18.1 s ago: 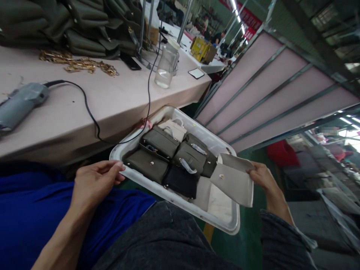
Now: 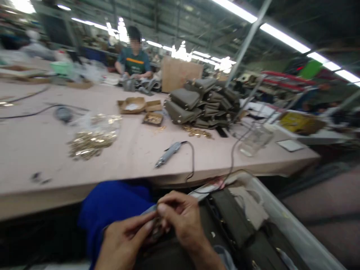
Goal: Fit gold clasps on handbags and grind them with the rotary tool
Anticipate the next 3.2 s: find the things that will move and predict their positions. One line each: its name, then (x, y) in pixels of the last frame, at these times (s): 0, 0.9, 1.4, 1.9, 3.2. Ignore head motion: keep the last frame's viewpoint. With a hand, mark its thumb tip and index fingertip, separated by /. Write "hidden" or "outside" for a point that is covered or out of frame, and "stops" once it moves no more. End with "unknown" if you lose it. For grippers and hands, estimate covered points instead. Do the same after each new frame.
olive green handbag: (166, 254) outside outside outside (156, 269)
left hand: (163, 217)/(163, 215) (150, 230)/(160, 215) (153, 227)/(155, 217) (148, 219)/(153, 213) (153, 208)/(158, 216)
right hand: (161, 211)/(160, 211) (147, 227)/(148, 224) (148, 225)/(151, 221) (156, 232)/(137, 235) (157, 201)/(158, 202)

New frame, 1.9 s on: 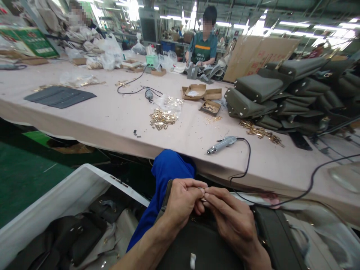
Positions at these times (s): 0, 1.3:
olive green handbag: (197, 244) (209, 231)
left hand: (207, 190)/(209, 187) (211, 183)/(213, 192)
right hand: (212, 204)/(202, 197) (215, 180)/(213, 182)

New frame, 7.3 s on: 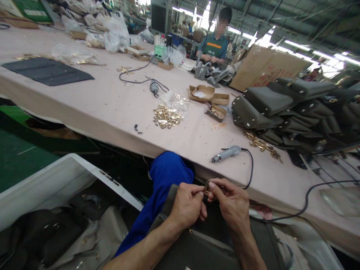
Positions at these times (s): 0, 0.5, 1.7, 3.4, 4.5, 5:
olive green handbag: (202, 244) (202, 243) (211, 229) (215, 211) (213, 201) (212, 204)
grey corded rotary tool: (227, 154) (227, 154) (227, 154) (241, 156) (235, 147) (236, 149)
left hand: (207, 191)/(215, 196) (209, 191)/(216, 198) (213, 191)/(215, 197) (213, 188)/(210, 202) (210, 182)/(208, 197) (210, 183)/(208, 199)
right hand: (211, 184)/(209, 182) (211, 184)/(210, 182) (211, 186)/(207, 182) (243, 152)/(244, 154) (236, 136)/(235, 140) (235, 139)/(236, 141)

